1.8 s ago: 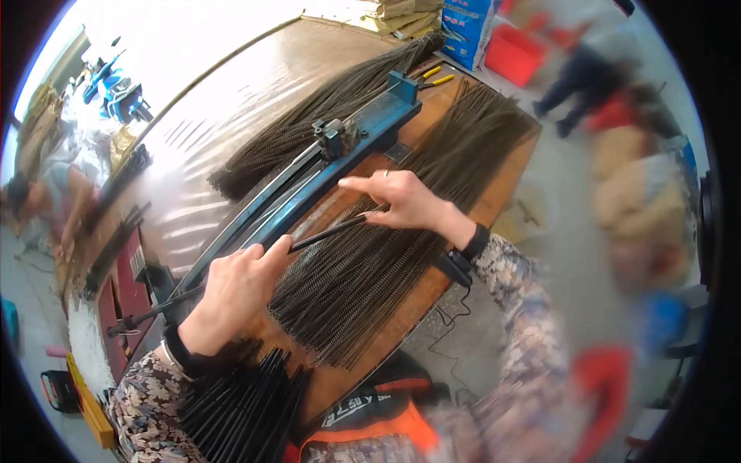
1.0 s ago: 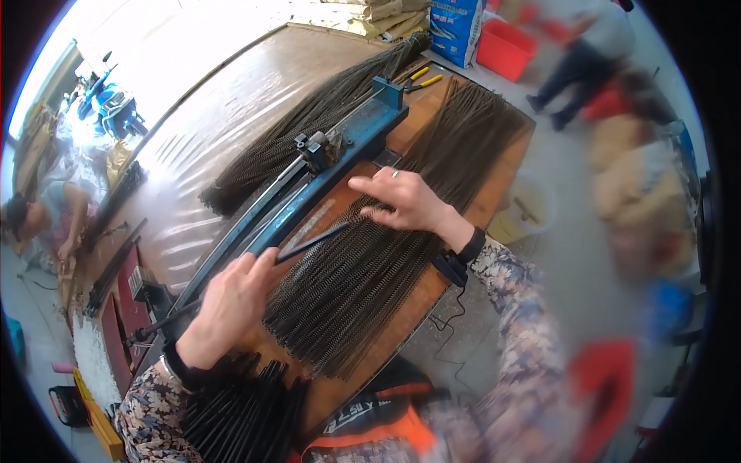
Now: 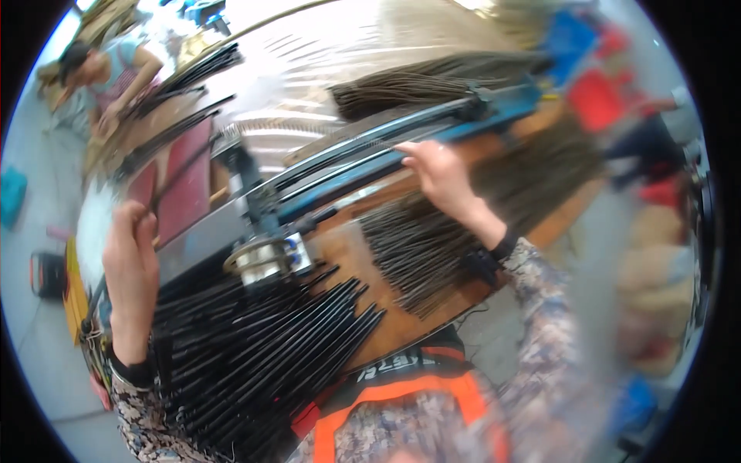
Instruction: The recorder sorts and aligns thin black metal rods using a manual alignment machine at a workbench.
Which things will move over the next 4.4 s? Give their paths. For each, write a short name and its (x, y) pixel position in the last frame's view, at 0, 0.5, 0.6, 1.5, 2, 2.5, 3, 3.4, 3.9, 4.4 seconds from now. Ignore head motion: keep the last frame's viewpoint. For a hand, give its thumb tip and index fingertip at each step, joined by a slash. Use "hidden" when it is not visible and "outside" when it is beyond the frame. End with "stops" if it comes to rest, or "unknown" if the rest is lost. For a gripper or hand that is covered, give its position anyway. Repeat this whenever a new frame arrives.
black rod: (139, 226) (102, 302) (108, 310) (159, 241) (160, 246) (174, 239) (185, 227) (160, 207) hidden hidden
long thin coil spring: (313, 125) (162, 104) (162, 110) hidden hidden hidden hidden hidden hidden hidden
left hand: (146, 231)/(143, 217) (112, 286)/(106, 275) (118, 293)/(112, 282) (241, 197)/(235, 196) (245, 206)/(236, 211) (233, 208)/(224, 214) (224, 202)/(218, 203) (263, 309)/(261, 308) (283, 325)/(295, 296) (389, 296)/(406, 269)
right hand: (395, 160)/(390, 144) (233, 180)/(236, 174) (235, 183)/(237, 176) (456, 108)/(454, 106) (453, 126)/(443, 116) (383, 209)/(372, 194) (377, 254)/(359, 217) (391, 234)/(389, 226) (399, 236)/(403, 231) (413, 286)/(416, 271)

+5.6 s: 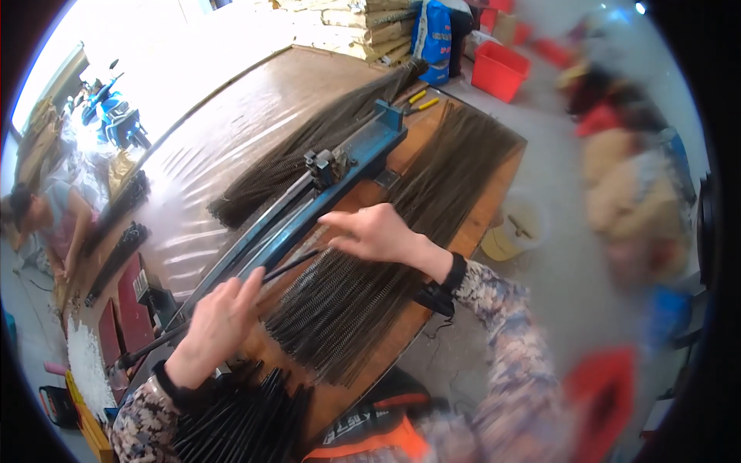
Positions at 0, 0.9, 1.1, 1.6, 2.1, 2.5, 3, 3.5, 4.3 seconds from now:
black rod: (220, 307) (166, 314) (164, 340) (157, 359) (87, 412) (113, 431) (112, 427) (105, 422) (133, 368)
long thin coil spring: (359, 237) (291, 221) (285, 271) (246, 305) (87, 242) (85, 270) (104, 313) (126, 345) hidden
left hand: (251, 304)/(258, 271) (189, 302)/(193, 275) (180, 332)/(185, 309) (165, 355)/(168, 337) (89, 406)/(82, 397) (115, 424)/(108, 416) (118, 411)/(110, 403) (107, 408)/(100, 398) (180, 327)/(173, 327)
right hand: (343, 241)/(329, 211) (312, 265)/(299, 222) (295, 271)/(289, 257) (243, 303)/(222, 281) (147, 318)/(151, 315) (158, 314)/(159, 309) (171, 331)/(174, 326) (184, 334)/(185, 331) (362, 169)/(358, 166)

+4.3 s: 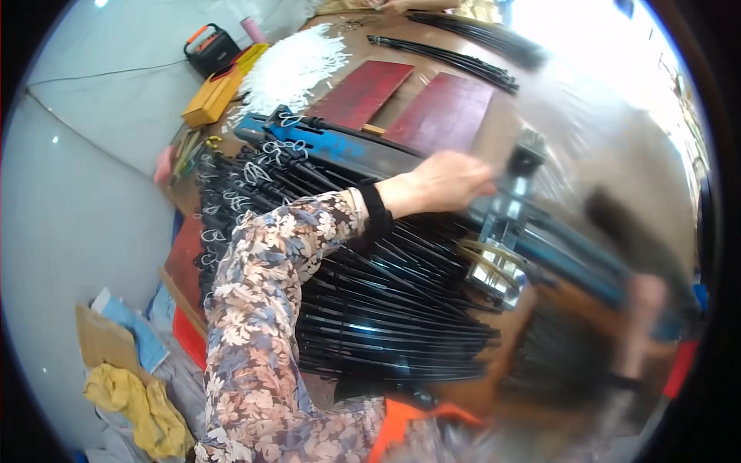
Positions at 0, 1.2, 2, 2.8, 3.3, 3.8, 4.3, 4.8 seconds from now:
black rod: (388, 142) (428, 163) hidden hidden hidden hidden hidden hidden
black rod: hidden hidden hidden hidden (458, 311) (485, 311) (558, 263) (557, 252)
long thin coil spring: hidden hidden hidden hidden (559, 358) (569, 349) (609, 324) (608, 307)
left hand: (487, 190)/(478, 180) (455, 176)/(446, 174) (412, 130)/(425, 121) (413, 281)/(420, 279) (484, 323)/(504, 315) (515, 329)/(531, 324) (557, 286)/(594, 284) (562, 279)/(585, 270)
right hand: (635, 284)/(636, 281) (544, 298)/(560, 282) (515, 311)/(522, 305) (538, 312)/(546, 312) (524, 334)/(528, 330) (529, 345)/(550, 332) (611, 319)/(632, 308) (611, 310)/(627, 300)

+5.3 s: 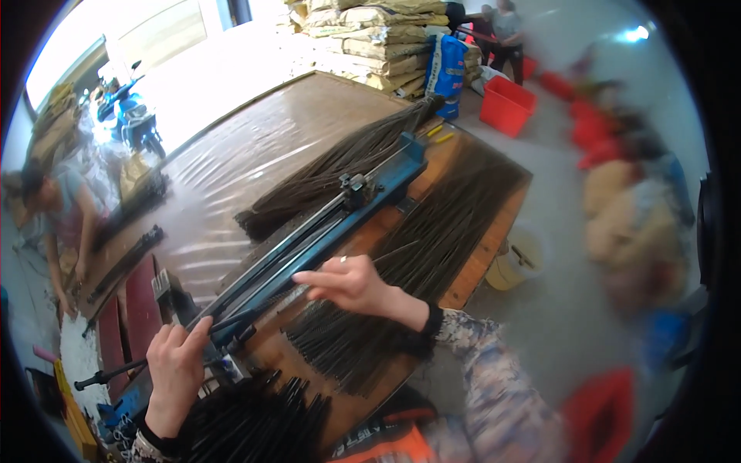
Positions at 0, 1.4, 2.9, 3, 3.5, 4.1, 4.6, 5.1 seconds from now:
black rod: (176, 350) (167, 408) (194, 366) (195, 367) (145, 361) hidden hidden hidden
left hand: (204, 341)/(211, 321) (196, 371)/(191, 357) (232, 336)/(228, 338) (224, 343)/(219, 345) (192, 369)/(191, 364) (287, 424)/(285, 422) (364, 390)/(367, 371) (347, 405)/(346, 387)
right hand: (306, 301)/(292, 274) (369, 200)/(369, 199) (339, 331)/(324, 322) (332, 334)/(319, 325) (363, 324)/(354, 314) (378, 324)/(368, 314) (391, 371)/(388, 357) (392, 360)/(380, 352)

